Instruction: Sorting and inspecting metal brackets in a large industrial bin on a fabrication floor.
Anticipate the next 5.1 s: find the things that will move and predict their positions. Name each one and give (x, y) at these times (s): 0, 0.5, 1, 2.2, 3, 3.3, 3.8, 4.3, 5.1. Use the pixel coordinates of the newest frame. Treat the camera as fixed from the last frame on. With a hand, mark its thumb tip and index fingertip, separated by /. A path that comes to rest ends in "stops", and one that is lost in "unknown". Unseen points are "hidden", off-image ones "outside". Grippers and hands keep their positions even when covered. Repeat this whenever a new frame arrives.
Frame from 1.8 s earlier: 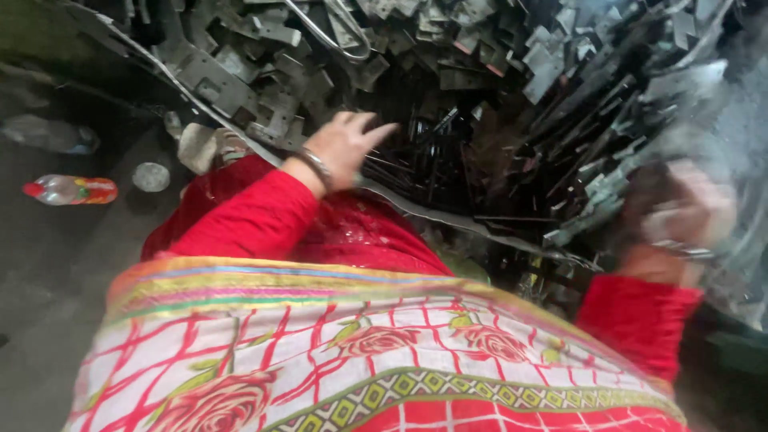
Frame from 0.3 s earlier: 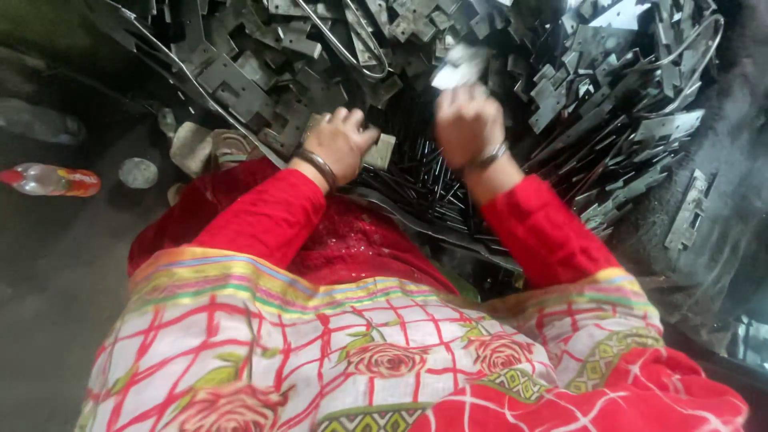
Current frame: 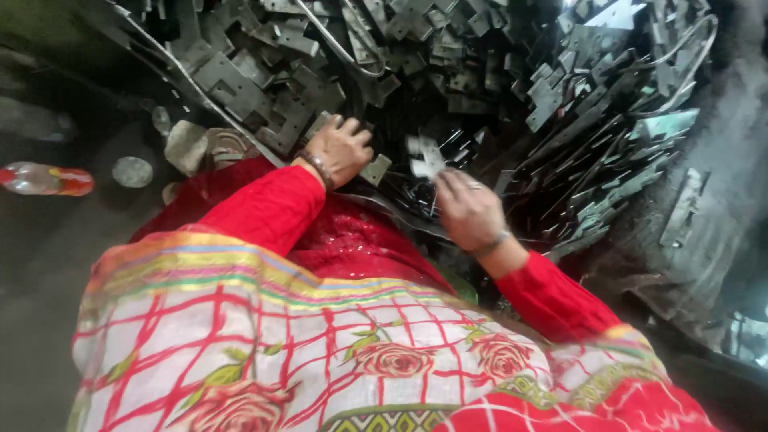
steel hinge leaf: (350, 150) (347, 121) (415, 170) (702, 205) (702, 205) (702, 205) (702, 205) hidden hidden
steel hinge leaf: (426, 157) (506, 138) (427, 186) (712, 210) (712, 210) (712, 210) (712, 210) hidden hidden
steel hinge leaf: hidden (447, 159) (447, 159) (444, 157) (513, 193) (487, 161) (413, 203) (746, 215) (728, 230)
steel hinge leaf: hidden hidden hidden (351, 98) (367, 134) (312, 96) (399, 175) (739, 210) (717, 226)
left hand: (362, 158)/(359, 157) (363, 144)/(360, 146) (437, 170)/(436, 176) (354, 115)/(352, 111) (370, 136)/(371, 130) (341, 105)/(338, 96) (401, 155)/(419, 161) (354, 99)/(327, 74) (370, 135)/(380, 110)
right hand: (443, 193)/(440, 176) (517, 183)/(532, 182) (424, 210)/(424, 179) (432, 205)/(407, 179) (507, 216)/(495, 188) (508, 188)/(505, 162) (415, 223)/(418, 183) (693, 217)/(727, 185) (458, 170)/(454, 133)

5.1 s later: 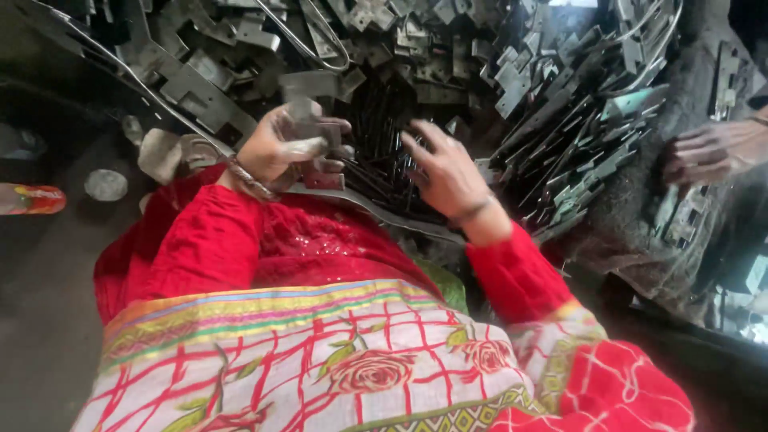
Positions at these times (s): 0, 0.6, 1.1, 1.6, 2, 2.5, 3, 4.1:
steel hinge leaf: (314, 126) (295, 146) (296, 124) (341, 152) (655, 128) (662, 193) stops
steel hinge leaf: hidden (397, 111) (460, 149) (347, 157) (664, 133) (671, 197) stops
steel hinge leaf: hidden hidden hidden hidden (241, 117) (238, 109) (323, 116) (305, 132)
left hand: (320, 138)/(329, 112) (311, 149)/(310, 147) (308, 120)/(319, 116) (351, 137)/(363, 135) (231, 122)/(181, 80) (223, 113)/(170, 76) (302, 107)/(297, 95) (328, 136)/(327, 131)
right hand: (417, 168)/(409, 131) (399, 120)/(403, 111) (475, 113)/(473, 99) (365, 186)/(360, 125) (637, 163)/(669, 134) (581, 156)/(586, 131) (446, 143)/(449, 142) (425, 179)/(428, 151)

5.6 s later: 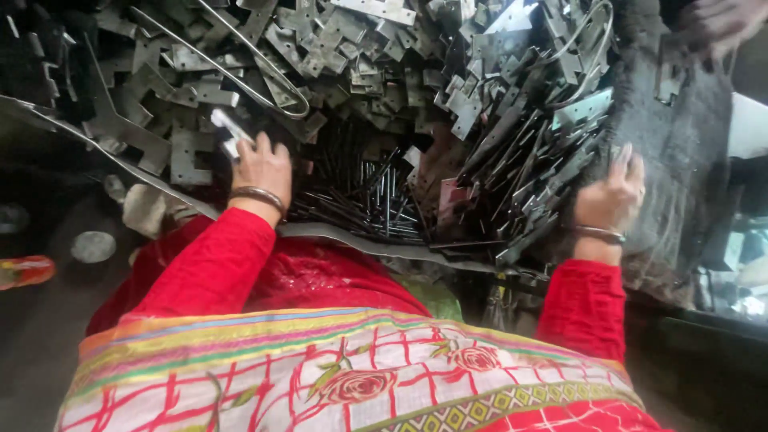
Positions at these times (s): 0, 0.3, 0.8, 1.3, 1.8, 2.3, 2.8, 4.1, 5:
steel hinge leaf: (614, 166) (609, 184) (609, 184) (609, 184) hidden hidden hidden hidden hidden
steel hinge leaf: (622, 168) (617, 186) (617, 186) (617, 186) hidden hidden hidden hidden hidden
steel hinge leaf: (234, 132) (307, 174) (208, 151) (283, 182) (190, 171) (318, 193) (649, 156) (593, 181) (593, 181)
steel hinge leaf: hidden (451, 98) (412, 165) (384, 219) (423, 190) (326, 216) (656, 158) (599, 184) (599, 184)
steel hinge leaf: hidden hidden hidden hidden hidden hidden (253, 138) (275, 200) (283, 166)
steel hinge leaf: hidden hidden hidden hidden hidden hidden hidden (349, 93) (366, 202)
left hand: (278, 168)/(278, 154) (303, 167)/(309, 164) (254, 154)/(255, 115) (297, 180)/(293, 177) (224, 156)/(230, 161) (328, 174)/(352, 180) (279, 166)/(278, 161) (294, 194)/(295, 190) (290, 169)/(279, 149)
right hand: (603, 180)/(622, 147) (437, 144)/(454, 94) (428, 205)/(416, 181) (394, 234)/(384, 226) (452, 160)/(448, 148) (358, 232)/(337, 198) (636, 176)/(671, 137) (351, 126)/(355, 122) (387, 233)/(377, 194)

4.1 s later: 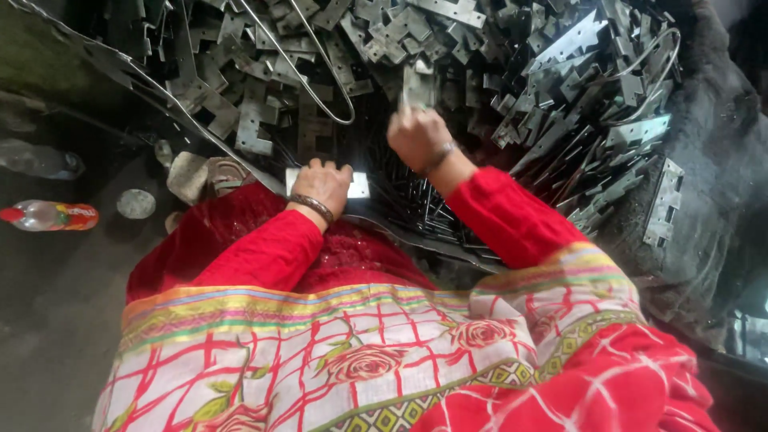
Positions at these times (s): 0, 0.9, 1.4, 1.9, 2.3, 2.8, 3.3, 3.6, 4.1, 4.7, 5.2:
steel hinge leaf: (326, 184) (353, 153) (303, 161) (365, 194) (356, 199) (623, 228) (669, 208) (669, 208) hidden hidden hidden
steel hinge leaf: (419, 90) (420, 199) (425, 204) (446, 211) (366, 211) (631, 231) (677, 211) (677, 211) hidden hidden hidden
steel hinge leaf: hidden hidden hidden hidden hidden hidden hidden (339, 145) (342, 164) (366, 180) (337, 165)
steel hinge leaf: hidden hidden hidden hidden hidden hidden hidden hidden (468, 205) (466, 217) (452, 180)
left hand: (339, 181)/(340, 177) (347, 156)/(342, 135) (315, 146)/(323, 147) (381, 175)/(402, 165) (361, 167)/(384, 179) (352, 152)/(325, 135) (325, 132)/(297, 102) (335, 167)/(312, 135) (343, 176)/(345, 155) (375, 185)/(372, 185) (326, 147)/(343, 146)
right hand: (408, 123)/(412, 119) (427, 234)/(424, 193) (438, 233)/(433, 197) (486, 213)/(471, 201) (392, 228)/(364, 189) (604, 220)/(614, 192) (599, 184)/(610, 157) (441, 214)/(440, 178) (475, 215)/(471, 203) (465, 227)/(454, 202) (467, 172)/(467, 152)

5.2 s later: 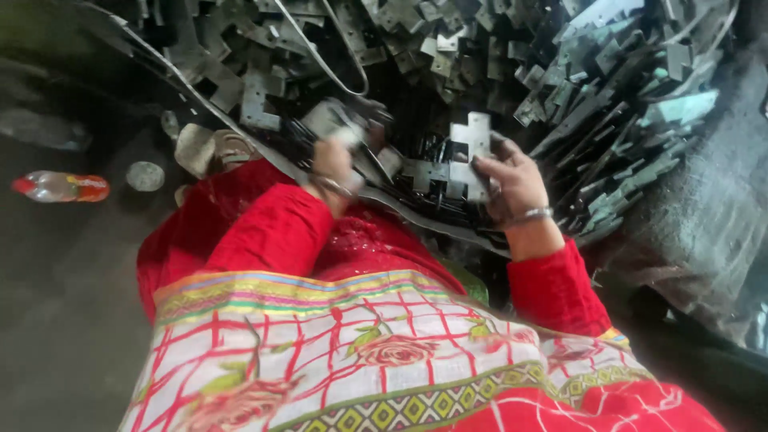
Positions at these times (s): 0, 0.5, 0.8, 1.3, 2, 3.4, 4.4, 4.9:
steel hinge leaf: (350, 138) (485, 169) (759, 159) (709, 171) hidden hidden hidden hidden
steel hinge leaf: (470, 157) (495, 172) (766, 164) (719, 175) hidden hidden hidden hidden
steel hinge leaf: (432, 176) (432, 176) (432, 176) (445, 165) (566, 165) (414, 135) (739, 163) (727, 171)
steel hinge leaf: hidden hidden (261, 79) (356, 112) (371, 134) (369, 150) (733, 158) (718, 167)
steel hinge leaf: hidden hidden hidden hidden hidden hidden (324, 58) (382, 85)
left hand: (341, 122)/(358, 121) (444, 173)/(443, 147) (292, 97)/(245, 65) (338, 132)/(348, 111) (368, 131)/(367, 120) (381, 135)/(397, 118) (271, 85)/(219, 32) (383, 115)/(376, 111)
right hand: (487, 152)/(488, 131) (511, 199)/(506, 176) (728, 180)/outside (462, 181)/(448, 155) (612, 161)/(587, 157) (427, 153)/(420, 116) (697, 188)/(724, 157) (513, 185)/(505, 182)

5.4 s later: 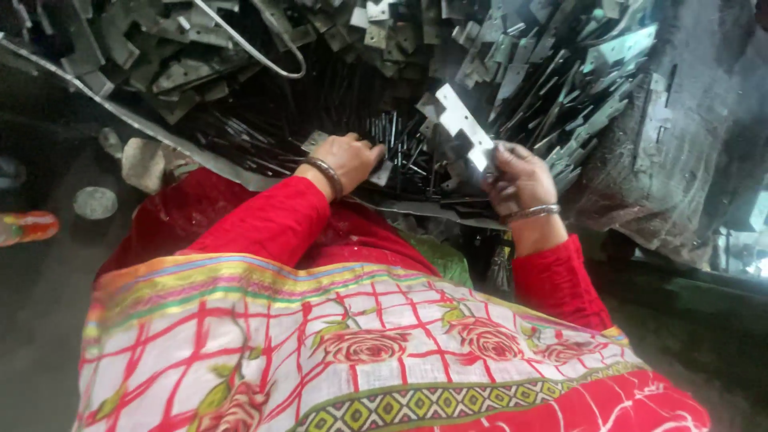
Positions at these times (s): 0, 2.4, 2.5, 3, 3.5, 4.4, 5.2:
steel hinge leaf: (348, 157) hidden hidden (695, 169) (695, 169) hidden hidden
steel hinge leaf: (464, 127) hidden hidden (705, 173) (705, 173) hidden hidden
bent wire loop: (262, 41) (100, 64) (91, 58) hidden hidden hidden hidden
steel hinge leaf: hidden hidden hidden hidden (216, 42) (223, 74) (329, 107)
steel hinge leaf: hidden hidden hidden hidden hidden (447, 115) (461, 134)
left hand: (368, 160)/(373, 154) (116, 154)/(87, 140) (150, 160)/(124, 147) (223, 102)/(214, 48) (238, 75)/(243, 48) (269, 83)/(255, 67) (339, 126)/(345, 110)

